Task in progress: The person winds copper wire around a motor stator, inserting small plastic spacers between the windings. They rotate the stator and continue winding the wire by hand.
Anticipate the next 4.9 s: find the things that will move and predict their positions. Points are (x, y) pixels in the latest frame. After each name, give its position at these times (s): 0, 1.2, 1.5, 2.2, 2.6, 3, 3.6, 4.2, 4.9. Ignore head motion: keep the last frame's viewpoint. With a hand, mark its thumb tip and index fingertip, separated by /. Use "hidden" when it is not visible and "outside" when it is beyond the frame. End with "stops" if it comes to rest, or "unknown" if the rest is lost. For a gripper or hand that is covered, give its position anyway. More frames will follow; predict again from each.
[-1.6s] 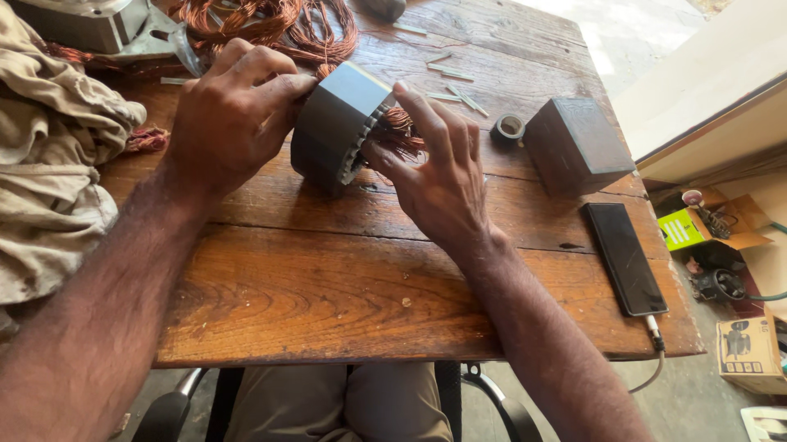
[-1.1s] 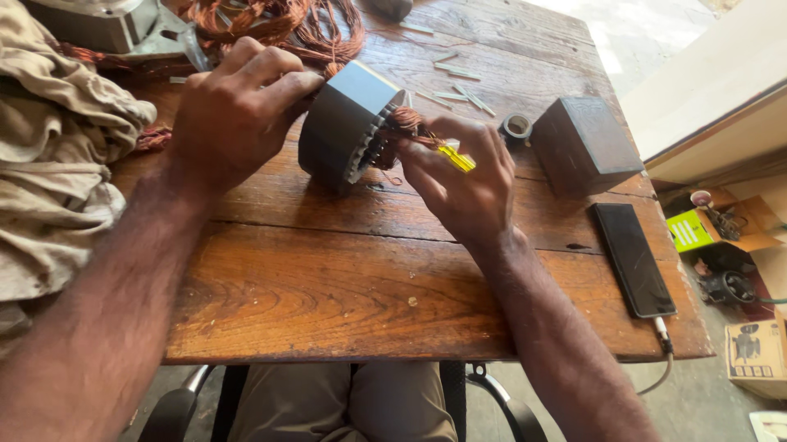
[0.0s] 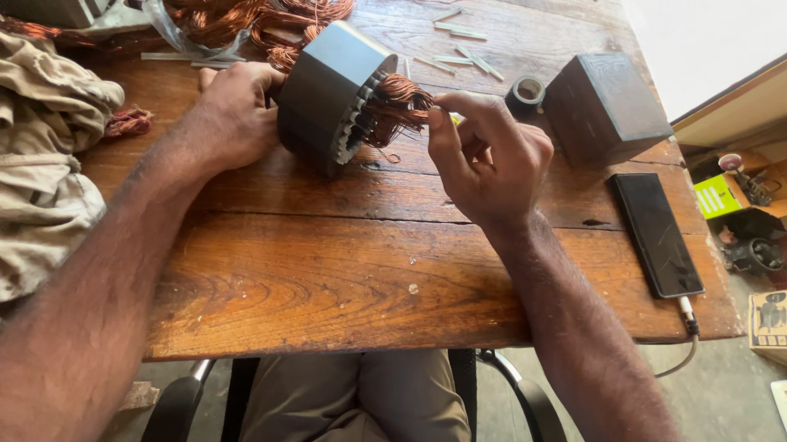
left hand: (308, 118)/(294, 108) (318, 102)/(310, 103) (323, 101)/(331, 102) (325, 93)/(332, 102) (322, 91)/(325, 82) (322, 90)/(314, 81) (311, 116)/(320, 100) (291, 102)/(287, 104) (305, 105)/(288, 95)
right hand: (440, 110)/(440, 106) (422, 123)/(422, 119) (419, 133)/(422, 133) (366, 153)/(369, 139) (362, 158)/(361, 138) (374, 158)/(385, 146) (362, 154)/(374, 146) (365, 156)/(383, 157) (394, 145)/(409, 153)

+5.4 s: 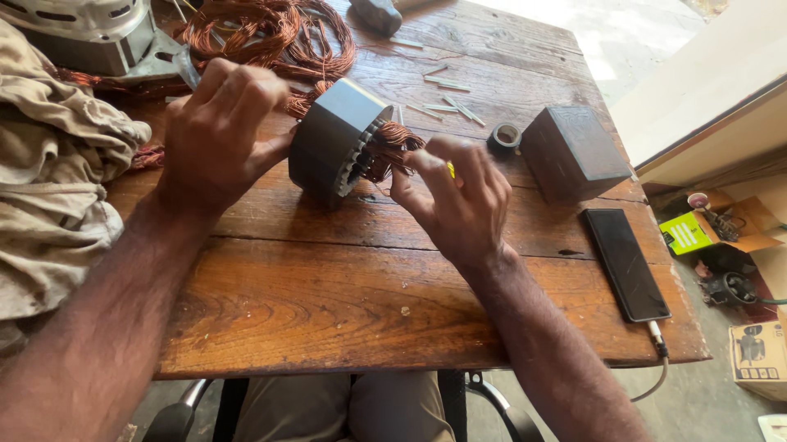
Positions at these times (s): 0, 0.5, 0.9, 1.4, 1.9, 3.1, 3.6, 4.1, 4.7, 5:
left hand: (309, 118)/(279, 94) (315, 113)/(326, 86) (320, 101)/(326, 82) (311, 142)/(296, 142) (316, 137)/(304, 136) (324, 143)/(312, 142) (325, 143)/(308, 149) (323, 133)/(304, 150) (318, 139)/(303, 142) (309, 147)/(310, 137)
right hand: (396, 168)/(411, 155) (394, 162)/(391, 118) (403, 145)/(387, 115) (399, 166)/(416, 106) (398, 169)/(410, 112) stops

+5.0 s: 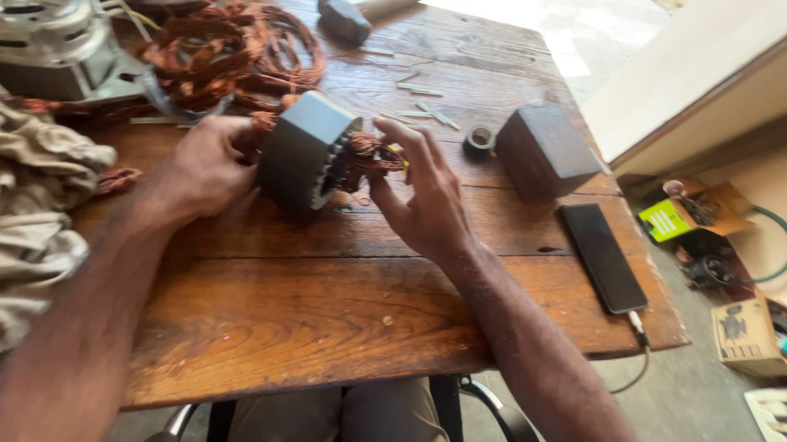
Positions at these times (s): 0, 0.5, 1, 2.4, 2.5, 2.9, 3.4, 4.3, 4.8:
left hand: (286, 159)/(286, 149) (258, 161)/(277, 153) (252, 156)/(254, 163) (279, 153)/(271, 155) (281, 158)/(268, 155) (270, 147)/(265, 154) (273, 136)/(260, 152) (288, 151)/(276, 156) (281, 157)/(270, 157)
right hand: (374, 177)/(380, 118) (372, 175)/(378, 115) (380, 180)/(398, 154) (339, 213)/(331, 174) (337, 210)/(329, 179) (339, 205)/(339, 188) (353, 194)/(363, 194) (356, 195)/(356, 183) (359, 188)/(364, 187)

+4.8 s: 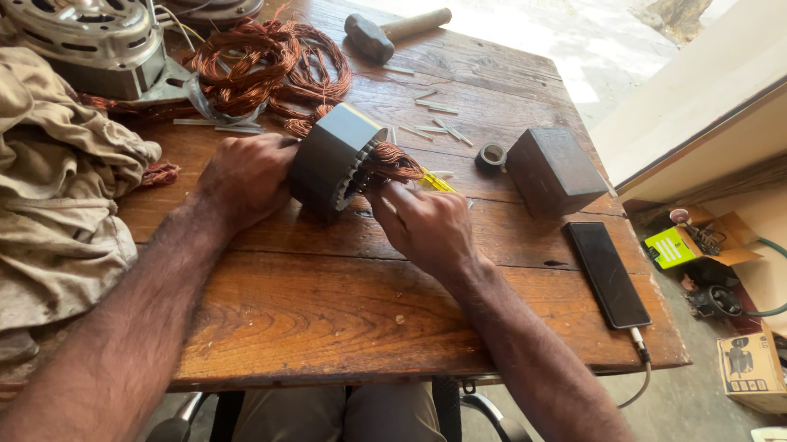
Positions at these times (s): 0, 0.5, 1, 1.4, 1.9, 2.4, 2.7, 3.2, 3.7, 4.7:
left hand: (302, 164)/(291, 163) (306, 136)/(286, 162) (302, 147)/(286, 161) (304, 159)/(288, 167) (316, 153)/(288, 164) (310, 143)/(286, 161) (308, 155)/(295, 166) (319, 155)/(292, 166) (319, 157)/(291, 164) (309, 153)/(292, 162)
right hand: (374, 197)/(378, 196) (372, 199)/(388, 203) (377, 204)/(384, 197) (376, 200)/(381, 193) (374, 195)/(391, 204) (381, 198)/(388, 195) (380, 204)/(363, 181) (378, 197)/(394, 201) stops

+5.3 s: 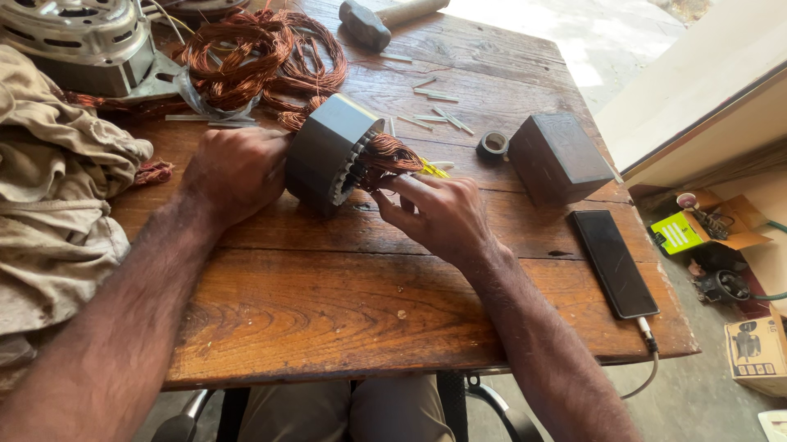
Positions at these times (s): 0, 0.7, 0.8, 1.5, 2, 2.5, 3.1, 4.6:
left hand: (286, 136)/(278, 160) (298, 140)/(279, 160) (298, 141)/(279, 158) (305, 149)/(289, 161) (300, 131)/(279, 157) (302, 131)/(279, 153) (305, 134)/(281, 154) (328, 130)/(332, 98)
right hand: (377, 201)/(379, 189) (377, 195)/(395, 200) (376, 195)/(396, 201) (386, 196)/(374, 182) (376, 196)/(387, 194) (376, 195)/(399, 192) (389, 187)/(399, 185) (399, 175)/(396, 121)

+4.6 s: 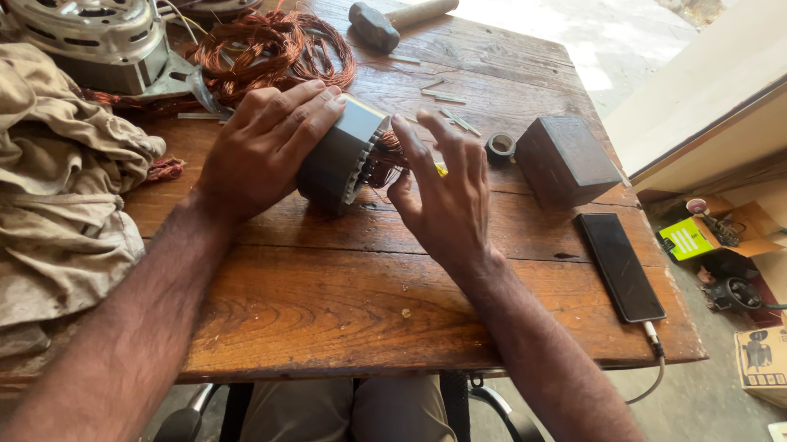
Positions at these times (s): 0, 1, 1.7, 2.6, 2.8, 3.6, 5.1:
left hand: (336, 130)/(340, 99) (331, 126)/(340, 100) (321, 126)/(313, 95) (322, 152)/(313, 146) (326, 140)/(307, 155) (332, 144)/(308, 156) (316, 162)/(319, 167)
right hand: (406, 176)/(403, 122) (420, 157)/(387, 129) (394, 168)/(415, 120) (400, 181)/(420, 162) (402, 183)/(416, 188) (382, 200)/(382, 186) (383, 204)/(368, 180)

